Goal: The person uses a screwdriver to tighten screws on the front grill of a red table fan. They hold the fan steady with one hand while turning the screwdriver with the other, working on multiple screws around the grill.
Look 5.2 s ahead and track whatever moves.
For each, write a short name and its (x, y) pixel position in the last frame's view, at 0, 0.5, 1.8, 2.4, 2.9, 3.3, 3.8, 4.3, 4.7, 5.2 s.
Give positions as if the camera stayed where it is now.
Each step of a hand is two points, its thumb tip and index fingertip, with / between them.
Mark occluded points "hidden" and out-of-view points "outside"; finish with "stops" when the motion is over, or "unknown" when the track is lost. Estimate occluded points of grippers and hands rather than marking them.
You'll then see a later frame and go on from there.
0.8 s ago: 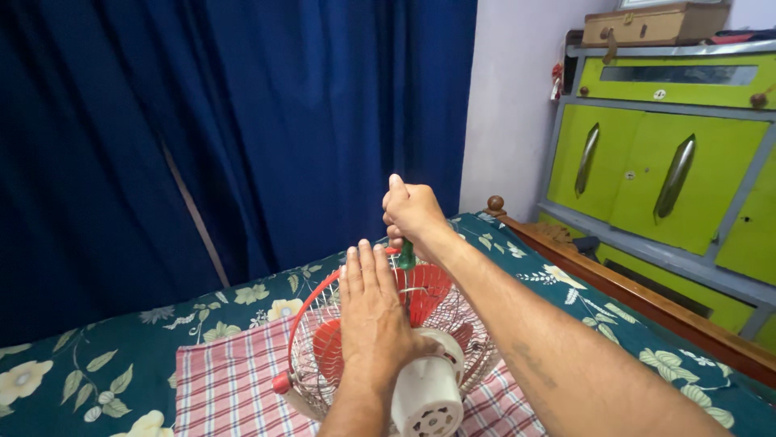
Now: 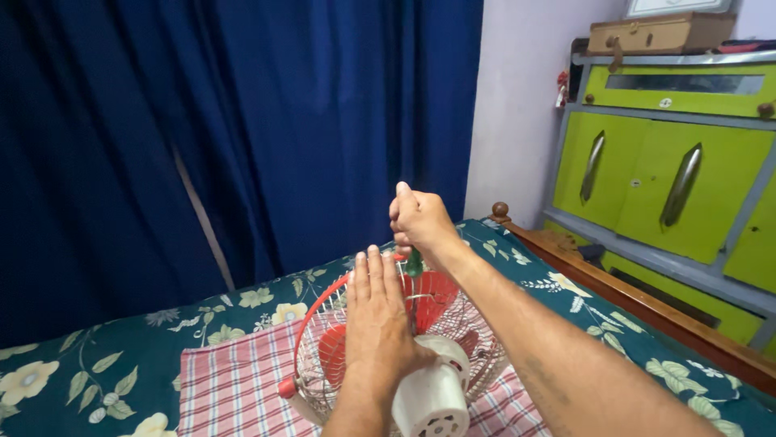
left hand: (435, 362)/(383, 253) (420, 311)/(382, 252) (413, 325)/(378, 248) stops
right hand: (399, 185)/(395, 217) (398, 186)/(396, 217) (400, 187)/(388, 209) (395, 185)/(383, 197) (391, 193)/(384, 213) (388, 203)/(383, 209) (394, 199)/(381, 202) (396, 201)/(386, 199) (396, 196)/(383, 205) (393, 191)/(385, 207)

